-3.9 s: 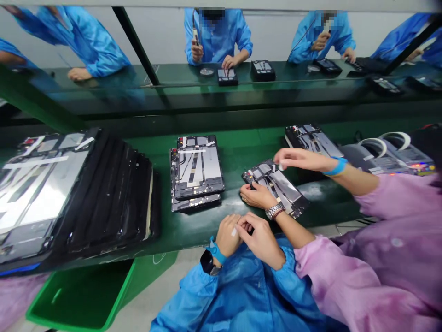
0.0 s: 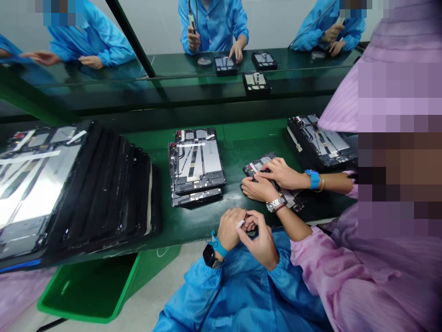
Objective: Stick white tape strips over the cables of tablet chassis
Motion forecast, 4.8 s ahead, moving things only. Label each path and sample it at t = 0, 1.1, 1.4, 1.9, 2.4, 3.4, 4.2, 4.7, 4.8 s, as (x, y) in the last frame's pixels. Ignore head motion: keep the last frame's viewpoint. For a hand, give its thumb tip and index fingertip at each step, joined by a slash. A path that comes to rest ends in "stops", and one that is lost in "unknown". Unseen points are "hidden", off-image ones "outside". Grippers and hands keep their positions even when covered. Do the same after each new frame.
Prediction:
left hand: (246, 218)/(247, 218) (252, 233)/(248, 236) (258, 247)/(249, 248) (264, 231)/(256, 233) (257, 196)/(255, 182) (256, 199)/(258, 186) (259, 198)/(258, 187) (249, 199)/(249, 191) (246, 203)/(247, 198)

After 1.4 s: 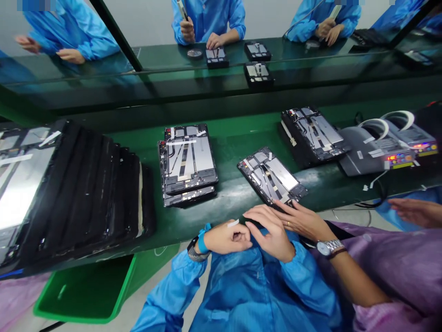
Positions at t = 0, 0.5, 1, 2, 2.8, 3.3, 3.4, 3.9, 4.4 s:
left hand: (252, 244)/(243, 245) (258, 228)/(250, 230) (252, 192)/(249, 178) (250, 195)/(252, 183) (254, 194)/(252, 184) (244, 197)/(243, 188) (240, 200)/(241, 195) (237, 207)/(239, 209) (237, 206)/(239, 209)
right hand: (250, 221)/(244, 216) (261, 209)/(255, 207) (298, 178)/(302, 170) (295, 185)/(272, 185) (276, 197)/(269, 203) (239, 233)/(227, 226) (234, 267)/(219, 257) (247, 239)/(241, 245) (265, 189)/(266, 186)

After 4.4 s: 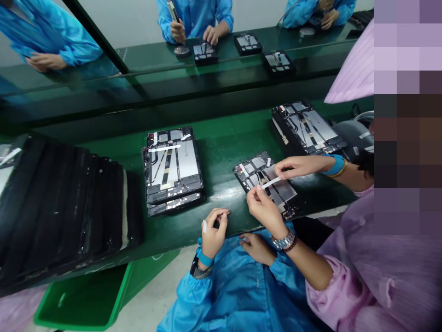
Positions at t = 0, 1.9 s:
left hand: (226, 212)/(229, 214) (234, 222)/(235, 229)
right hand: (257, 191)/(258, 188) (243, 232)/(241, 237)

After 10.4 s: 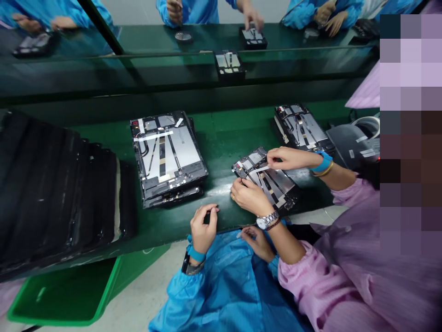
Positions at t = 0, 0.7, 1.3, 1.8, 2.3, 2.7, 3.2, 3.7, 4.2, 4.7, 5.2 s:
right hand: (252, 176)/(256, 198) (236, 189)/(245, 210) (248, 179)/(250, 190) (244, 179)/(247, 196) (243, 179)/(248, 178) (243, 179)/(241, 190) (265, 174)/(256, 179) (241, 182)/(252, 186) (242, 181)/(245, 185) (239, 176)/(244, 185) (238, 178)/(243, 185)

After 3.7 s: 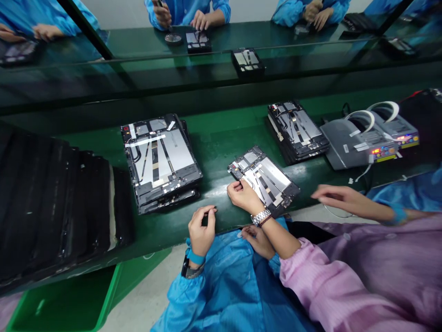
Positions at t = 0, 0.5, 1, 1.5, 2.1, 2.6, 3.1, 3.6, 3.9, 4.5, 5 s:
right hand: (237, 182)/(248, 186) (239, 181)/(242, 185) (235, 176)/(241, 185) (235, 179)/(240, 185) (242, 163)/(231, 150) (235, 188)/(222, 189) (248, 163)/(235, 155) (253, 177)/(255, 166) (253, 176)/(255, 168) (252, 176)/(256, 169) (244, 171)/(254, 163)

